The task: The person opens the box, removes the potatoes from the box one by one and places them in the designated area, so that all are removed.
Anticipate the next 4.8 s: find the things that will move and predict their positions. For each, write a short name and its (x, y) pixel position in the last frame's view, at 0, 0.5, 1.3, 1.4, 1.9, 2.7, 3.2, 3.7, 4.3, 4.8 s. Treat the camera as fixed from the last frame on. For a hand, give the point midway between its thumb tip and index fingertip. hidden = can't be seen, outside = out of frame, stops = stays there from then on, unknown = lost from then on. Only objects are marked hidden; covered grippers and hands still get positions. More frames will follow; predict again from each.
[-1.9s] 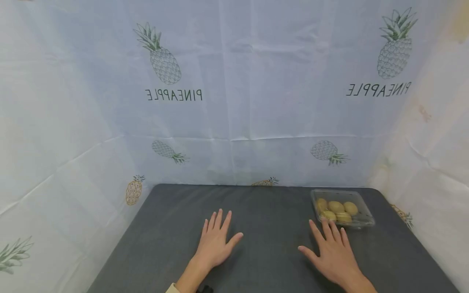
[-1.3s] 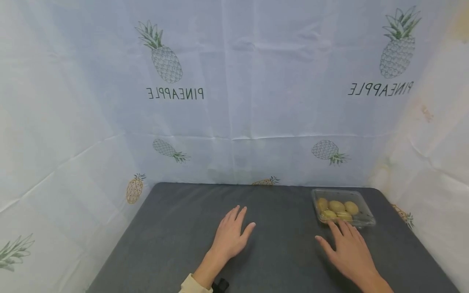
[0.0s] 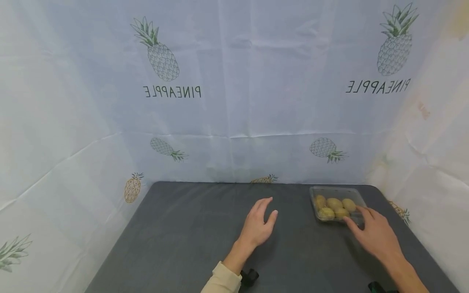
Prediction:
clear plastic clamshell box: (339, 205) (339, 205) (339, 205) (339, 205) (339, 204) (337, 205) (330, 204) (321, 202) (309, 201) (300, 201)
yellow potato: (341, 214) (341, 214) (341, 214) (341, 214) (342, 214) (341, 215) (333, 213) (323, 212) (311, 211) (302, 209)
yellow potato: (326, 214) (326, 214) (326, 214) (326, 214) (327, 214) (325, 213) (318, 212) (308, 211) (297, 210) (288, 209)
left hand: (276, 206) (288, 207) (310, 204) (313, 204) (321, 206) (323, 206) (315, 205) (306, 204) (294, 204) (285, 202)
right hand: (354, 215) (360, 213) (361, 210) (362, 211) (363, 209) (362, 211) (353, 210) (343, 210) (330, 209) (321, 207)

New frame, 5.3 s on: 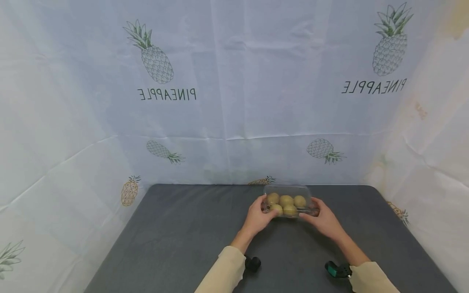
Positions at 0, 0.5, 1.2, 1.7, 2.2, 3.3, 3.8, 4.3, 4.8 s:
clear plastic clamshell box: (288, 202) (280, 202) (270, 201) (265, 202) (262, 201) stops
yellow potato: (290, 211) (281, 210) (272, 210) (266, 210) (263, 210) stops
yellow potato: (276, 210) (268, 211) (258, 210) (252, 210) stops
left hand: (272, 204) (264, 204) (254, 203) (248, 204) (245, 204) stops
right hand: (308, 208) (299, 208) (289, 206) (283, 206) (280, 207) (273, 210) (273, 209) stops

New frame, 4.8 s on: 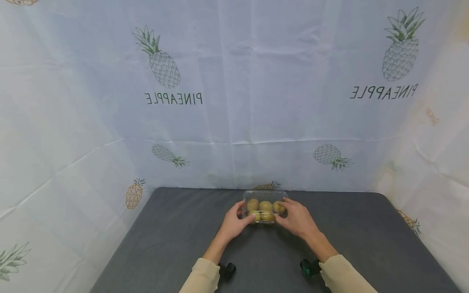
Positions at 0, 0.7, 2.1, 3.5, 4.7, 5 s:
right hand: (278, 212) (278, 210) (290, 191) (289, 184) (281, 192) (275, 200)

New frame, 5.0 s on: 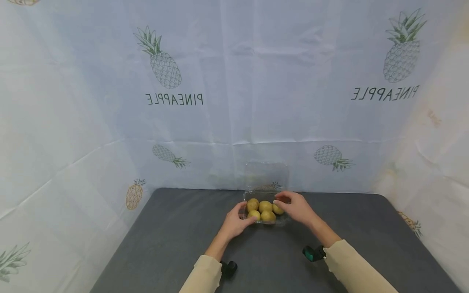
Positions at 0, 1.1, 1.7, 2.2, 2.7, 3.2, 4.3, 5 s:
yellow potato: (268, 216) (267, 216) (267, 216) (269, 212) (275, 209) (287, 207) (311, 207) (309, 209)
right hand: (276, 201) (264, 217) (264, 217) (264, 211) (271, 207) (284, 206) (310, 205) (307, 207)

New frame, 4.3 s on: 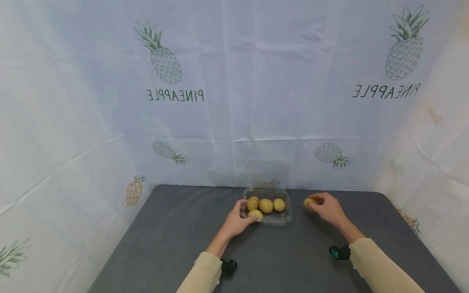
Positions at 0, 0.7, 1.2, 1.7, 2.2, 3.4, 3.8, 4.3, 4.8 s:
right hand: (310, 202) (307, 204) (310, 206) (306, 201) (295, 201) (266, 209) (260, 210) (256, 213) (254, 216)

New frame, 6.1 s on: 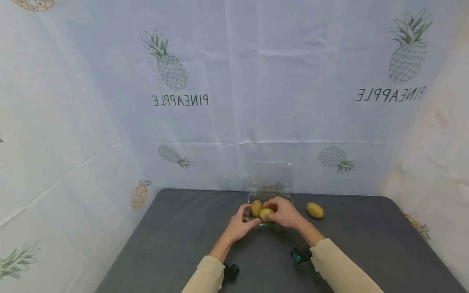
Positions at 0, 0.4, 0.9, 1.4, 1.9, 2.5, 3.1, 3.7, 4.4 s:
yellow potato: (267, 215) (272, 214) (283, 213) (297, 212) (312, 209) (328, 207) (334, 211) stops
right hand: (265, 214) (270, 214) (282, 213) (296, 212) (313, 209) (329, 207) (336, 210) (338, 213) (335, 208)

